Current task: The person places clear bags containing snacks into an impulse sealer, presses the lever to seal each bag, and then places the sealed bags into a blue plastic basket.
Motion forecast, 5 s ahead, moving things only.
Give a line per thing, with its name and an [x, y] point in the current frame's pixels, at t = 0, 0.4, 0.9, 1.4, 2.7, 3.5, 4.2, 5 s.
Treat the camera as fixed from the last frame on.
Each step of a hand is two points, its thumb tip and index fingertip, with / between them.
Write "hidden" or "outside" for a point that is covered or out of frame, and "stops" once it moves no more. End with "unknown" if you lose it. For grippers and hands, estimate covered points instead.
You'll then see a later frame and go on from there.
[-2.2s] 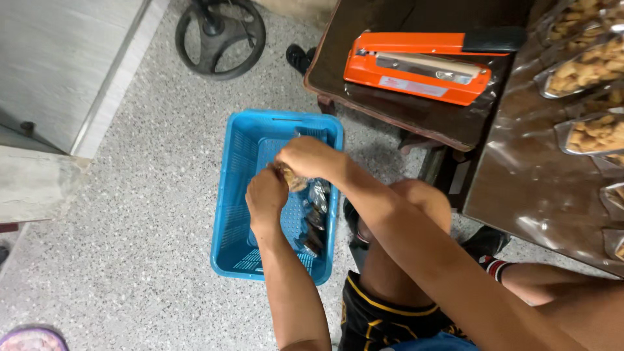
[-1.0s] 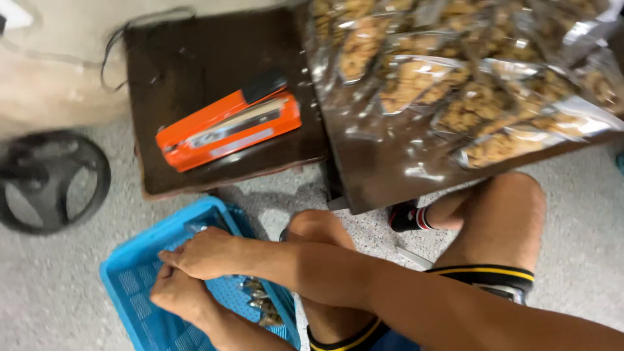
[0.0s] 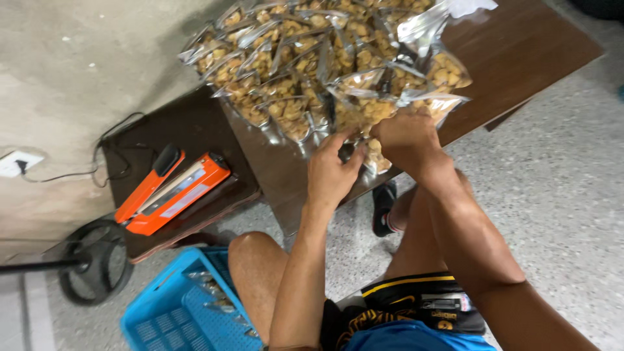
orange impulse sealer with lever: [172, 191] [172, 191] [179, 195] [180, 200] [182, 199] [176, 195] stops
clear snack bag: [376, 152] [306, 178] [240, 207] [227, 215] [229, 214] [244, 219] [209, 323] [261, 291]
left hand: [365, 147]/[353, 127] [306, 181]/[302, 163] [204, 199]/[221, 190] [185, 209]/[203, 197] [187, 209]/[202, 197] [196, 246]/[206, 226] outside/[138, 350] [256, 303]/[258, 309]
right hand: [384, 136]/[379, 136] [284, 149]/[287, 150] [219, 165]/[182, 148] [223, 168]/[191, 154] [237, 168]/[200, 156] [196, 201]/[191, 187] [169, 339]/[167, 338] [246, 315]/[251, 311]

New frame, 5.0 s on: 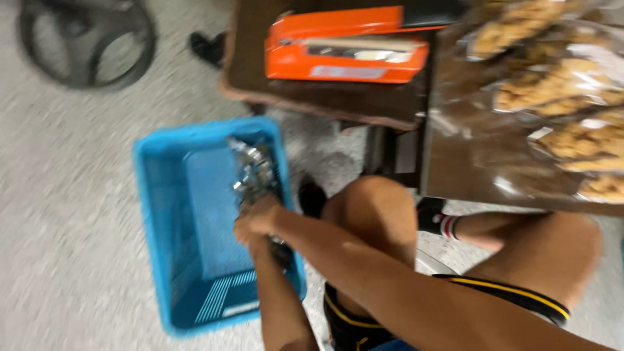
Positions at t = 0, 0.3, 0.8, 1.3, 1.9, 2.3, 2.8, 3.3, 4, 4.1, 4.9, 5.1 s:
orange impulse sealer with lever: [351, 44] [351, 44] [351, 44] [351, 44] [351, 44] [352, 56] [343, 61] [343, 62] [352, 57] [358, 52] [356, 45] [356, 45]
clear snack bag: [541, 88] [541, 88] [541, 88] [523, 96] [402, 121] [340, 115] [338, 114] [338, 113] [343, 113] [347, 112] [339, 117] [258, 181]
left hand: [257, 213]/[253, 218] [244, 207]/[239, 217] [391, 129]/[373, 132] [550, 109]/[533, 103] [445, 125]/[431, 112] [356, 90]/[361, 106] [358, 81]/[359, 97] [359, 80]/[358, 99] [361, 87]/[359, 103] [367, 94]/[365, 108] [350, 176]/[304, 112] [260, 188]/[225, 157]
right hand: [250, 221]/[253, 218] [240, 220]/[234, 216] [407, 157]/[386, 133] [610, 79]/[600, 71] [513, 49]/outside [450, 59]/outside [444, 68]/[433, 17] [443, 75]/[431, 21] [451, 66]/[444, 5] [460, 62]/outside [381, 122]/[365, 106] [264, 178]/[262, 173]

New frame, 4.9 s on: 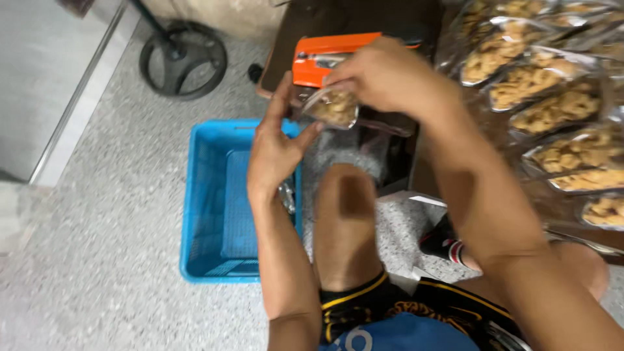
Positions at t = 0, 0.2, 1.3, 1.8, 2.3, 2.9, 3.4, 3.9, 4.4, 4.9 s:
orange impulse sealer with lever: [341, 55] [341, 55] [341, 55] [341, 55] [341, 55] [341, 55] [357, 64] [350, 69] stops
clear snack bag: [331, 106] [270, 154] [270, 207] hidden hidden hidden hidden hidden hidden hidden
clear snack bag: [527, 83] [527, 83] [527, 83] [527, 83] [510, 89] [426, 103] [348, 117] [348, 113] stops
left hand: [320, 128]/[293, 82] [268, 144]/[249, 121] [270, 216]/[263, 212] [275, 141]/[275, 147] [442, 94]/[461, 74] [444, 121]/[434, 75] [366, 100]/[361, 108] [365, 91]/[357, 101] [364, 89]/[354, 99] [365, 88]/[351, 99]
right hand: [339, 93]/[332, 84] [273, 140]/[273, 138] [260, 218]/[259, 217] [275, 156]/[261, 138] [557, 59]/[550, 45] [484, 64]/[478, 61] [420, 67]/[418, 26] [425, 79]/[413, 41] [426, 85]/[413, 43] [429, 87]/[413, 42]

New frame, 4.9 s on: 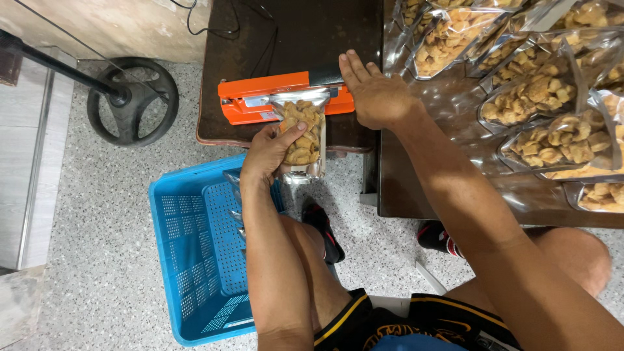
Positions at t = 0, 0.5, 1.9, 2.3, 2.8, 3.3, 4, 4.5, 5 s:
clear snack bag: [300, 135] [310, 136] [226, 235] [276, 254] [277, 230] hidden hidden hidden hidden
clear snack bag: [558, 142] [558, 142] [558, 142] [558, 142] [558, 142] [558, 142] [533, 152] [516, 158] [508, 200]
left hand: [302, 123]/[296, 131] [310, 137]/[307, 139] [192, 253]/[161, 238] [241, 257]/[215, 256] [280, 244]/[267, 241] [256, 238]/[251, 240] [502, 151]/[496, 146] [499, 125]/[490, 118] [478, 195]/[493, 138]
right hand: [374, 102]/[345, 56] [368, 93]/[342, 45] [189, 255]/[186, 252] [249, 255]/[233, 252] [273, 258]/[251, 251] [253, 259]/[235, 245] [553, 168]/[565, 143] [572, 158]/[568, 157] [536, 172]/[529, 149]

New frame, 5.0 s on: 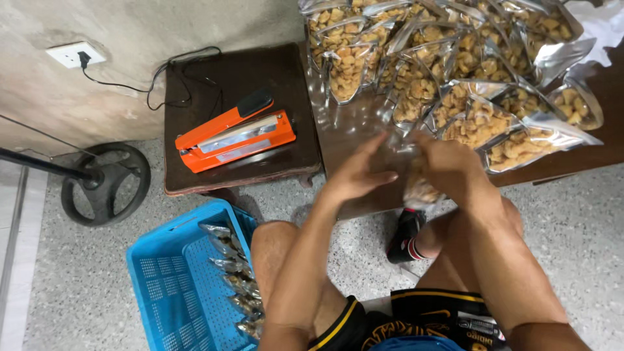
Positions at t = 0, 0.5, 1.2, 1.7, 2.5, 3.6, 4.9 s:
orange impulse sealer with lever: [235, 135] [235, 135] [233, 143] [237, 141] [236, 142] [220, 141] [220, 141]
clear snack bag: [423, 180] [299, 157] [255, 165] [254, 164] [254, 164] [194, 198] [221, 240]
left hand: [391, 180]/[386, 136] [287, 172]/[290, 157] [240, 161]/[248, 161] [241, 159]/[246, 157] [242, 161]/[247, 160] [178, 229]/[116, 215] [225, 241]/[217, 248]
right hand: [417, 150]/[410, 136] [294, 102]/[289, 78] [290, 124]/[262, 98] [295, 127]/[269, 102] [300, 126]/[269, 101] [175, 177]/[165, 178] [218, 249]/[211, 249]

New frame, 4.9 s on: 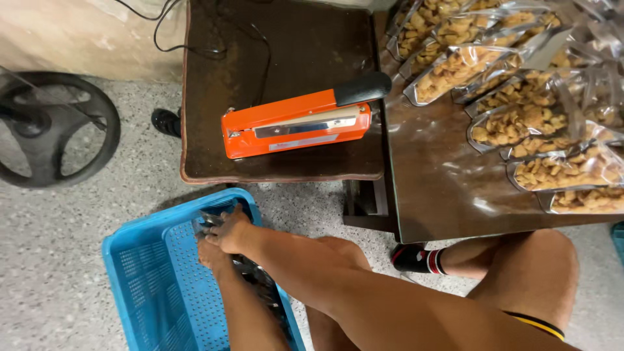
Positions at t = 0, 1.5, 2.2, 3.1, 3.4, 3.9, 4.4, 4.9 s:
orange impulse sealer with lever: [298, 121] [298, 121] [313, 114] [295, 127] [296, 125] [298, 125] [315, 115] [304, 151]
clear snack bag: [517, 125] [492, 145] [335, 168] [313, 165] [314, 165] [312, 163] [331, 168] [312, 191]
left hand: [217, 227]/[204, 233] [508, 141]/[490, 109] [359, 155]/[360, 158] [323, 147]/[330, 149] [326, 147]/[331, 150] [325, 148]/[329, 151] [351, 174]/[345, 167] [335, 245]/[294, 191]
right hand: [220, 243]/[207, 240] [558, 135]/[544, 116] [416, 106]/[406, 53] [384, 135]/[357, 87] [384, 134]/[356, 87] [387, 131]/[354, 87] [412, 106]/[392, 50] [344, 162]/[335, 151]

